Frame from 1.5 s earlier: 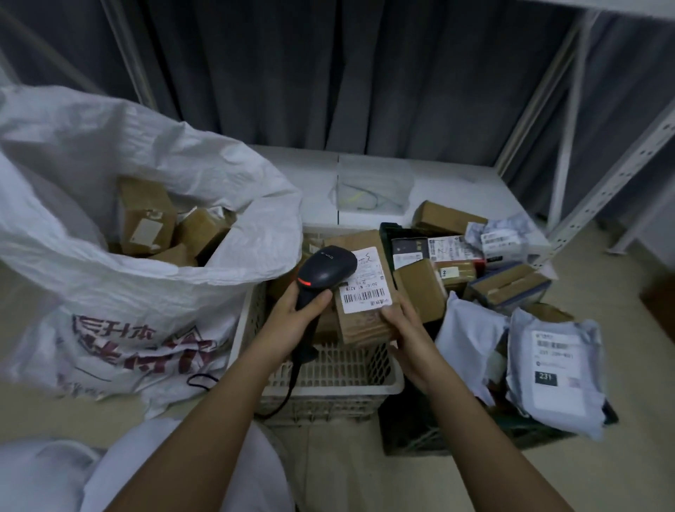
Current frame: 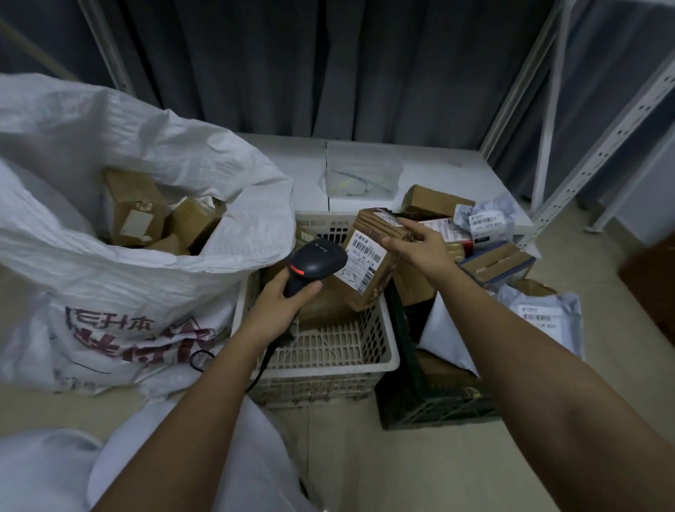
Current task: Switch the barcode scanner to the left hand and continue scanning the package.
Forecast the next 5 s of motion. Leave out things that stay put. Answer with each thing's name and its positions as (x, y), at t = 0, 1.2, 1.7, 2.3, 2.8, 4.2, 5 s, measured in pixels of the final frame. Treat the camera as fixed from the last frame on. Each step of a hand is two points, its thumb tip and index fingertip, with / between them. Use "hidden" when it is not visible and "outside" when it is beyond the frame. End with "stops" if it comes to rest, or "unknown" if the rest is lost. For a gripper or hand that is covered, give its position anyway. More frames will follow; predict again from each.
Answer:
black barcode scanner: (311, 269) (287, 254) (164, 243) (279, 263) (288, 269) (291, 274) (286, 264)
taped brown box with 3004 sticker: (366, 259) (354, 236) (98, 245) stops
brown box with blue print and white label: (325, 308) (325, 308) (325, 308) (321, 301) (337, 301) (346, 275) (340, 253)
left hand: (319, 280)/(315, 260) (298, 268)/(289, 245) (186, 256)/(163, 234) (289, 276)/(281, 255) (295, 277)/(285, 261) (303, 274)/(302, 262) (292, 269)/(297, 251)
right hand: (383, 241)/(394, 218) (375, 216)/(388, 194) (214, 209)/(223, 198) (339, 300)/(336, 299) (316, 313)/(315, 288) (339, 299)/(365, 255) (363, 276)/(356, 264)

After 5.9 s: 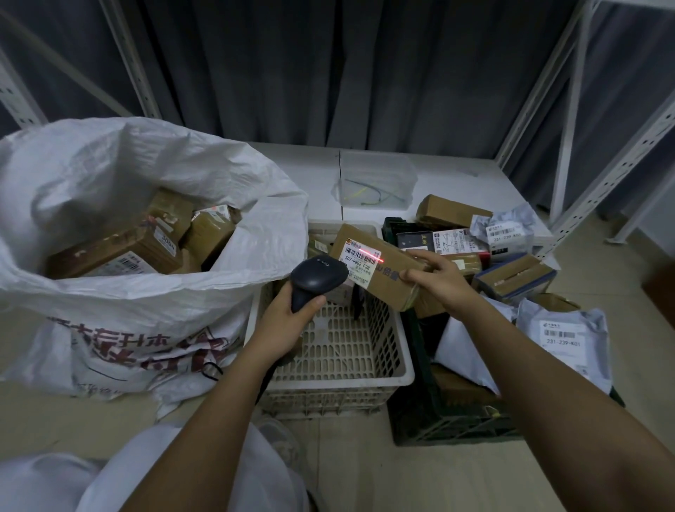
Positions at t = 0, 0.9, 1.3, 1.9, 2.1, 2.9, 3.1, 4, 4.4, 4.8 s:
black barcode scanner: (314, 282) (234, 238) (190, 243) (304, 241) (289, 225) (278, 230) (304, 240) (297, 305) (308, 305) (308, 318)
brown box with blue print and white label: (377, 266) (306, 212) (196, 250) stops
green and brown printed box: (320, 247) (320, 247) (320, 247) (316, 262) (315, 266) (331, 267) (349, 276) (361, 344) (362, 352) (368, 353)
left hand: (323, 295)/(315, 273) (254, 253)/(234, 232) (210, 257)/(191, 239) (315, 253)/(308, 236) (299, 235)/(293, 225) (290, 238)/(282, 228) (316, 251)/(309, 237) (313, 308)/(304, 295) (324, 308)/(313, 294) (320, 322)/(310, 310)
right hand: (401, 273)/(404, 252) (334, 229)/(351, 211) (256, 234)/(250, 221) (340, 287)/(343, 277) (314, 267)/(320, 246) (347, 273)/(366, 256) (372, 291)/(390, 268) (382, 365)/(404, 327) (392, 370)/(402, 356) (399, 375)/(402, 365)

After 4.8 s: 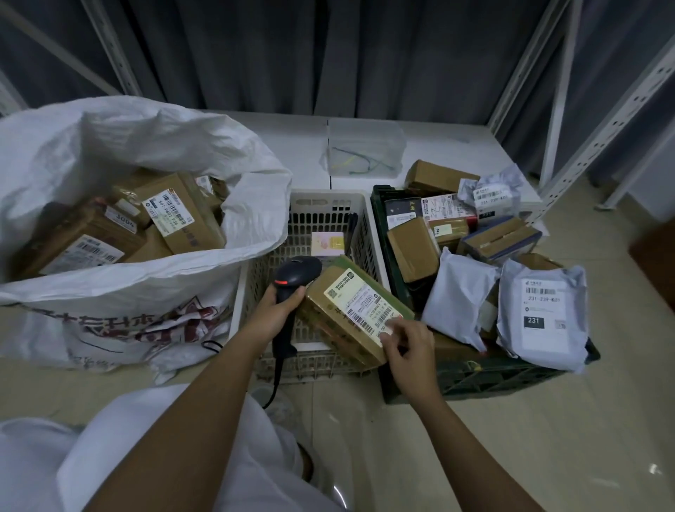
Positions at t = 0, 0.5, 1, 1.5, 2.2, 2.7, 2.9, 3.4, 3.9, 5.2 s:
black barcode scanner: (293, 282) (290, 283) (303, 248) (317, 250) (324, 257) (204, 183) (67, 155) outside outside (275, 197)
green and brown printed box: (353, 314) (354, 312) (385, 242) (381, 252) (378, 253) (299, 159) (176, 138) (91, 220) (91, 242) (91, 242)
large white woven sack: (132, 238) (132, 238) (132, 238) (132, 238) (132, 238) (132, 238) (132, 238) (132, 238) (151, 252) (125, 267)
left hand: (305, 284)/(296, 275) (304, 290)/(295, 277) (314, 262)/(304, 239) (326, 268)/(317, 238) (332, 271)/(322, 242) (227, 200)/(202, 174) (100, 174)/(65, 151) outside outside (287, 213)/(272, 191)
right hand: (383, 333)/(386, 324) (376, 327)/(385, 325) (411, 252)/(431, 233) (400, 233)/(409, 216) (395, 234)/(404, 215) (338, 152)/(353, 134) (200, 131)/(226, 108) (101, 224)/(110, 190) (99, 282)/(115, 256) (336, 252)/(343, 248)

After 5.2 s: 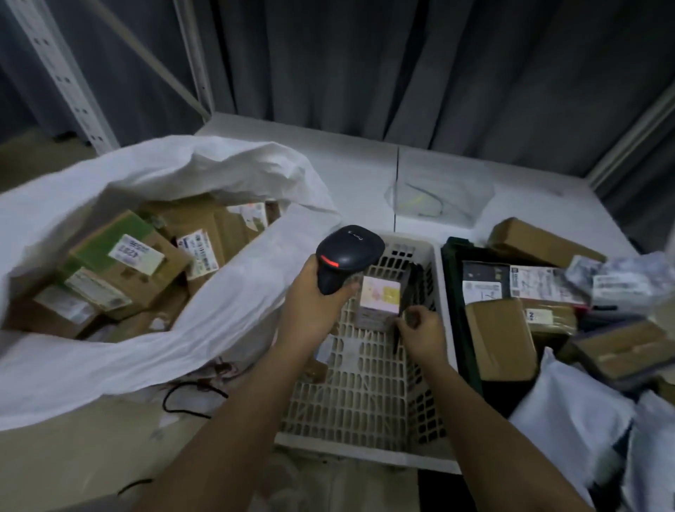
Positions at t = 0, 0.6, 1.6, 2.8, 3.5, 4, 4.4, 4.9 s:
black barcode scanner: (345, 257) (362, 267) (358, 261) (318, 278) (352, 298) (348, 304) (325, 284) (373, 307)
black plastic mailer bag: (409, 293) (410, 292) (426, 307) (366, 356) (392, 342) (373, 362) (459, 303) (452, 305)
left hand: (356, 280)/(341, 249) (372, 289)/(359, 265) (375, 284)/(357, 254) (352, 316)/(327, 279) (371, 348)/(354, 308) (365, 346)/(351, 311) (350, 316)/(327, 285) (381, 343)/(374, 304)
right hand: (397, 318)/(405, 313) (399, 308)/(406, 295) (457, 294)/(480, 277) (418, 336)/(409, 325) (486, 317)/(524, 259) (393, 342)/(392, 331) (486, 305)/(489, 303) (469, 325)/(467, 314)

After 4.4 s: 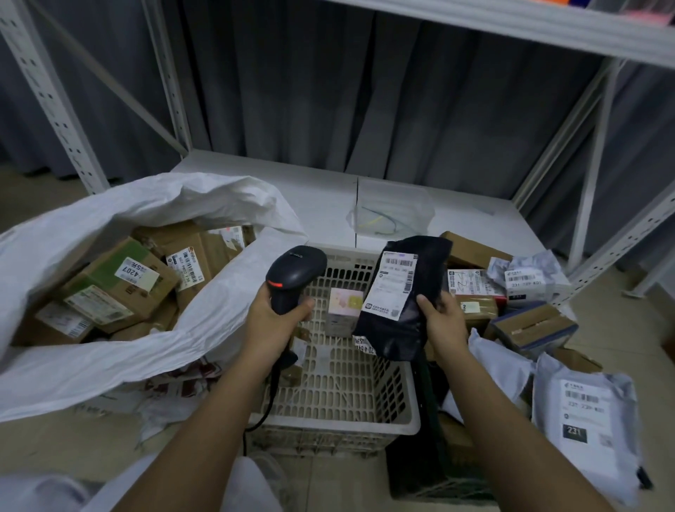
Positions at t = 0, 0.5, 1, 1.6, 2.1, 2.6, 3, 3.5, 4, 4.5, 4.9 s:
black barcode scanner: (292, 278) (329, 294) (334, 297) (214, 253) (199, 260) (259, 276) (249, 257) (258, 269) (286, 284) (268, 284) (310, 291)
black plastic mailer bag: (401, 296) (398, 299) (395, 300) (305, 249) (197, 253) stops
small brown box with blue-white label: (295, 356) (295, 356) (295, 356) (295, 356) (295, 356) (287, 348) (286, 346) (307, 323) (337, 311) (339, 303) (352, 296)
left hand: (312, 300)/(294, 278) (336, 320)/(330, 293) (340, 322)/(329, 289) (242, 273)/(214, 258) (223, 280)/(199, 260) (272, 295)/(256, 277) (263, 276)/(248, 263) (272, 286)/(256, 270) (308, 298)/(291, 278) (294, 300)/(279, 281) (332, 311)/(314, 286)
right hand: (416, 292)/(418, 290) (407, 311)/(407, 303) (403, 310)/(402, 302) (327, 253)/(325, 243) (294, 266)/(293, 257) (301, 360)/(303, 354) (280, 347)/(297, 348) (301, 345)/(322, 324) (336, 346)/(362, 299) (367, 329)/(387, 297) (354, 327)/(387, 301)

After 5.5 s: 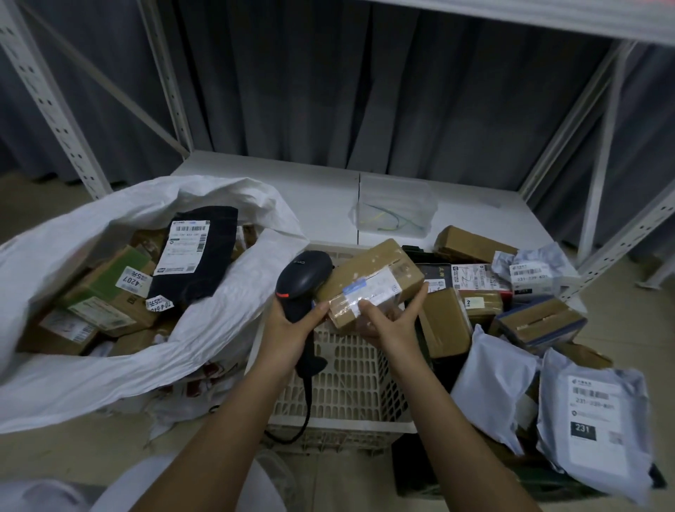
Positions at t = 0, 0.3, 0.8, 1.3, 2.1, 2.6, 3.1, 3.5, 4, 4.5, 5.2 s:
black barcode scanner: (301, 285) (277, 281) (324, 298) (321, 304) (157, 269) (192, 261) (318, 244) (316, 247) (309, 262) (276, 292) (278, 280)
small brown box with blue-white label: (369, 285) (343, 293) (381, 281) (376, 283) (210, 208) (141, 276) stops
pink and yellow box: (348, 305) (348, 305) (348, 305) (348, 305) (348, 305) (348, 305) (346, 300) (345, 300) (353, 296) (341, 318) (358, 294)
left hand: (326, 305)/(309, 283) (304, 298)/(283, 278) (332, 323)/(319, 292) (327, 328)/(313, 300) (186, 281)/(149, 267) (217, 278)/(187, 260) (329, 261)/(314, 249) (326, 262)/(312, 251) (323, 275)/(306, 260) (297, 307)/(274, 284) (303, 298)/(278, 272)
right hand: (358, 306)/(421, 279) (379, 293)/(390, 297) (395, 303)/(403, 294) (391, 303)/(400, 294) (221, 233)/(254, 184) (254, 270)/(249, 261) (349, 309)/(361, 299) (324, 307)/(354, 286) (371, 298)/(391, 281) (361, 353)/(376, 296) (379, 299)/(403, 280)

